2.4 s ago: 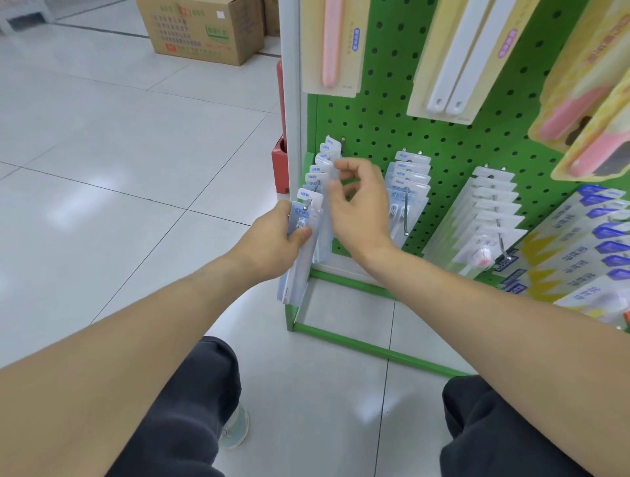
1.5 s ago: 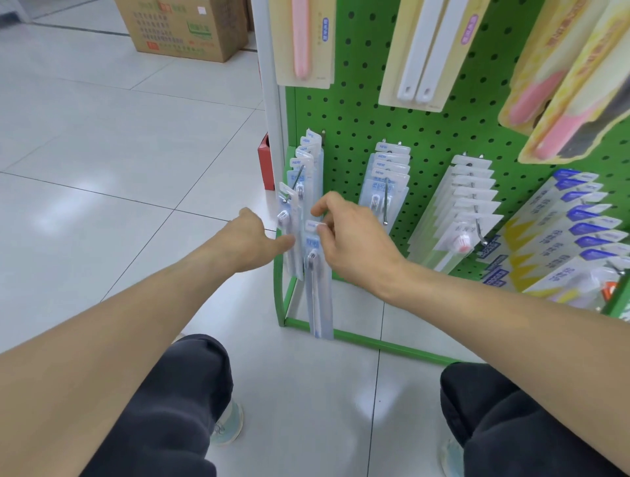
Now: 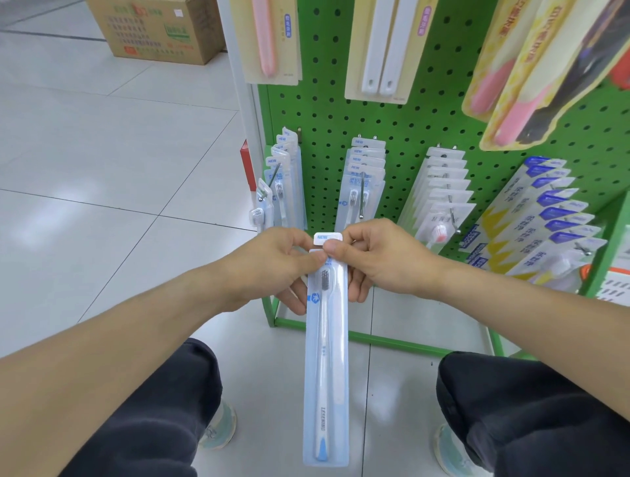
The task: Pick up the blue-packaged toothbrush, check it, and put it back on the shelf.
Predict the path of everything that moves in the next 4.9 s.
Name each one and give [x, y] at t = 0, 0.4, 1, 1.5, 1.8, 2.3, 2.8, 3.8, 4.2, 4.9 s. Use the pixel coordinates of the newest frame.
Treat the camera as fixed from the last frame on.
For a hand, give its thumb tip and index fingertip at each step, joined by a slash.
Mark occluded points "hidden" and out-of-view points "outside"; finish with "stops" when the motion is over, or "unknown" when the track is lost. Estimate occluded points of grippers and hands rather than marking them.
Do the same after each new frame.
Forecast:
blue-packaged toothbrush with blue tip: [327, 349] [322, 351] [343, 362] [313, 320] [314, 320] [313, 322] [306, 279] [313, 237] [318, 230] [308, 243]
left hand: [327, 255]/[322, 265] [310, 255]/[305, 268] [322, 270]/[326, 298] [294, 269]/[310, 280] [291, 265]/[312, 275] [302, 288]/[315, 273] [302, 258]/[297, 242] [313, 261]/[310, 263] [335, 257]/[311, 230] [300, 249]/[317, 231]
right hand: [323, 244]/[340, 264] [325, 280]/[326, 268] [325, 259]/[330, 272] [298, 292]/[327, 290] [297, 296]/[309, 293] [295, 317]/[301, 319] [294, 287]/[297, 304] [315, 327]/[311, 278] [317, 327]/[330, 292] [324, 327]/[350, 295]

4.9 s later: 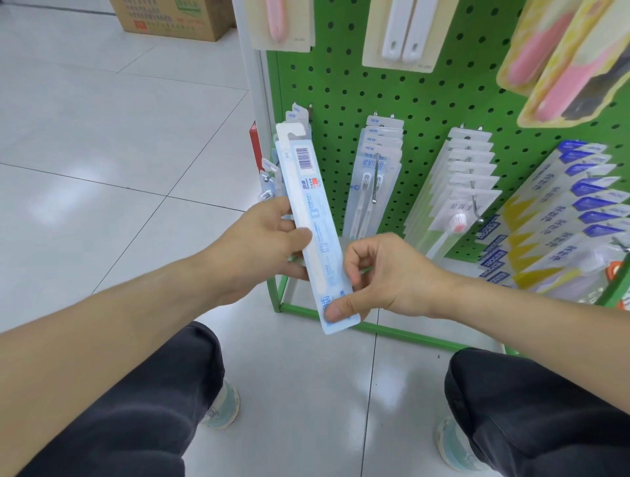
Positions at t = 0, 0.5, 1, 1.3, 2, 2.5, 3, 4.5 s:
blue-packaged toothbrush with blue tip: [316, 228] [322, 240] [336, 267] [331, 289] [276, 341] [277, 267] [249, 241] [279, 227]
left hand: [307, 234]/[326, 215] [312, 238]/[332, 228] [326, 265]/[350, 253] [328, 310]/[350, 273] [332, 313]/[319, 250] [272, 251]/[295, 253] [266, 228]/[269, 210] [270, 215]/[276, 203]
right hand: [330, 318]/[359, 285] [320, 278]/[347, 262] [322, 262]/[343, 272] [329, 289]/[343, 214] [331, 256]/[325, 241] [296, 255]/[300, 225] [277, 204]/[288, 209] [291, 178]/[296, 177]

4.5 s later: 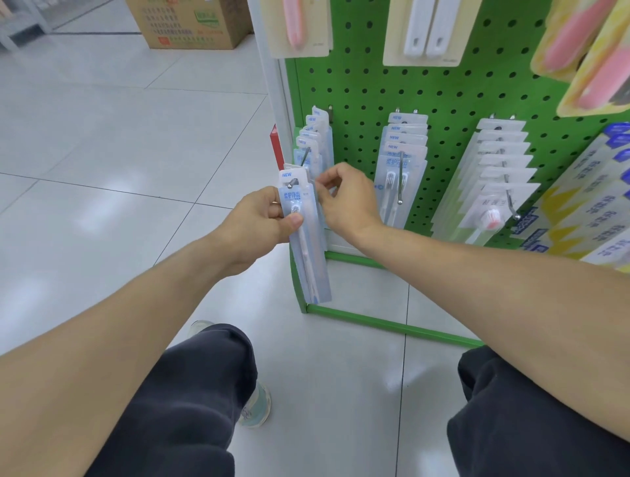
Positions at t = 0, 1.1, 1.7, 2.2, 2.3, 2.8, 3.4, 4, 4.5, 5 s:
blue-packaged toothbrush with blue tip: [305, 236] [316, 216] [307, 213] stops
blue-packaged toothbrush with green tip: hidden [322, 192] [362, 274] [372, 345] [379, 350] [363, 331] [360, 328] [350, 315] [351, 315] [353, 295]
left hand: [295, 220]/[299, 208] [309, 179]/[285, 177] [341, 288]/[316, 281] [374, 267]/[367, 267] [370, 251]/[364, 269] [347, 237]/[341, 250] [349, 234]/[344, 249] [341, 286]/[366, 274] [349, 305]/[345, 302] [346, 273]/[358, 274]
right hand: [313, 182]/[318, 181] [328, 149]/[329, 154] [357, 216]/[358, 221] [354, 240]/[372, 235] [357, 239]/[374, 236] [359, 243]/[368, 262] [362, 267]/[372, 276] [347, 272]/[356, 253] [343, 259]/[347, 251] [349, 280]/[343, 275]

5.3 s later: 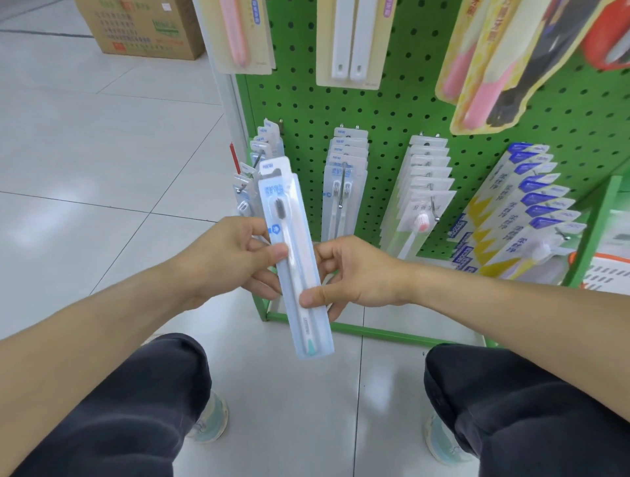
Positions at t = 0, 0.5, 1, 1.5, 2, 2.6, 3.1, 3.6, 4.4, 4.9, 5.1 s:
blue-packaged toothbrush with green tip: [296, 259] [293, 234] [302, 220] [299, 217] [278, 211] [292, 241] [306, 247] [307, 273] [298, 287] [288, 297] [281, 300]
left hand: [287, 251]/[296, 249] [284, 253]/[284, 247] [292, 295]/[292, 276] [291, 300]/[294, 276] [306, 280]/[306, 265] [287, 313]/[321, 294] [314, 297]/[324, 266] [299, 324]/[313, 297] [286, 303]/[304, 285] [297, 279]/[298, 290] [294, 267]/[271, 286]
right hand: [303, 302]/[297, 278] [302, 286]/[295, 260] [302, 286]/[295, 250] [317, 298]/[299, 244] [292, 307]/[297, 247] [292, 304]/[311, 273] [295, 268]/[317, 243] [301, 240]/[308, 250] [302, 247]/[322, 234] [309, 228]/[316, 246] [312, 227]/[316, 252]

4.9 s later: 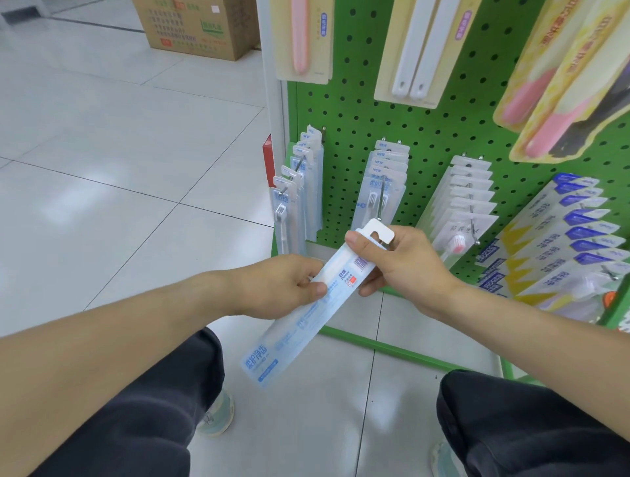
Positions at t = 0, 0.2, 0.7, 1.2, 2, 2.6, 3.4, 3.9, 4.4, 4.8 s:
blue-packaged toothbrush with green tip: [317, 303] [311, 305] [301, 305] [298, 283] [261, 252] [270, 239] [281, 233] [274, 226] [285, 198] [285, 198]
blue-packaged toothbrush with blue tip: hidden hidden hidden hidden hidden hidden [305, 191] [326, 227] [318, 338] [319, 333]
left hand: [327, 286]/[327, 297] [327, 274]/[302, 290] [329, 292]/[318, 276] [292, 301]/[282, 305] [285, 227]/[286, 242] [287, 224]/[274, 243] [287, 222]/[277, 240] [288, 216]/[278, 228] [299, 270]/[273, 279] [327, 251]/[313, 259]
right hand: [346, 237]/[350, 256] [349, 236]/[350, 262] [352, 243]/[349, 270] [326, 275]/[335, 279] [282, 218]/[299, 233] [286, 213]/[297, 225] [309, 169]/[312, 170] [333, 187]/[329, 189] [315, 284]/[320, 287] [318, 261]/[331, 278]

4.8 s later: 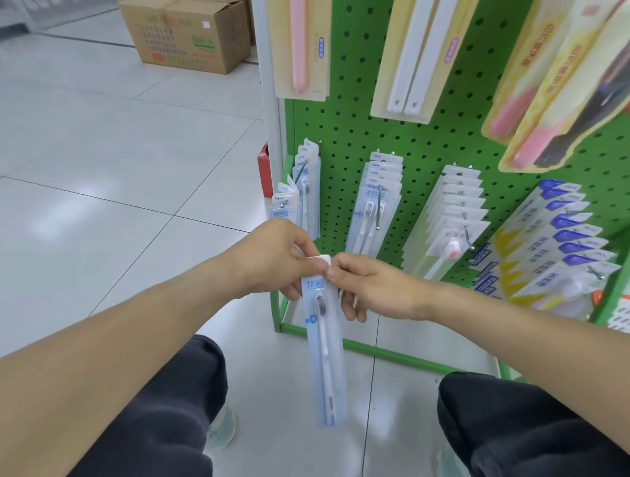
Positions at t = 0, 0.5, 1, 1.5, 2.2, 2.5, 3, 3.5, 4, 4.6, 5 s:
blue-packaged toothbrush with blue tip: [324, 340] [353, 327] [345, 321] [364, 350] [336, 316] [343, 312] [336, 299] [336, 272] [340, 230] [322, 220] [291, 210]
left hand: [329, 260]/[315, 268] [337, 247]/[338, 255] [333, 252]/[330, 264] [339, 253]/[338, 277] [329, 230]/[336, 263] [342, 249]/[347, 258] [325, 257]/[340, 252] [310, 228]/[325, 227] [322, 244]/[321, 240] [311, 232]/[307, 238] [309, 231]/[322, 238]
right hand: [321, 270]/[334, 286] [341, 241]/[361, 275] [341, 254]/[357, 252] [346, 270]/[350, 265] [333, 250]/[341, 249] [354, 240]/[356, 242] [336, 246]/[348, 251] [326, 269]/[346, 253] [336, 301]/[327, 260] [349, 277]/[333, 283] [330, 286]/[317, 241]

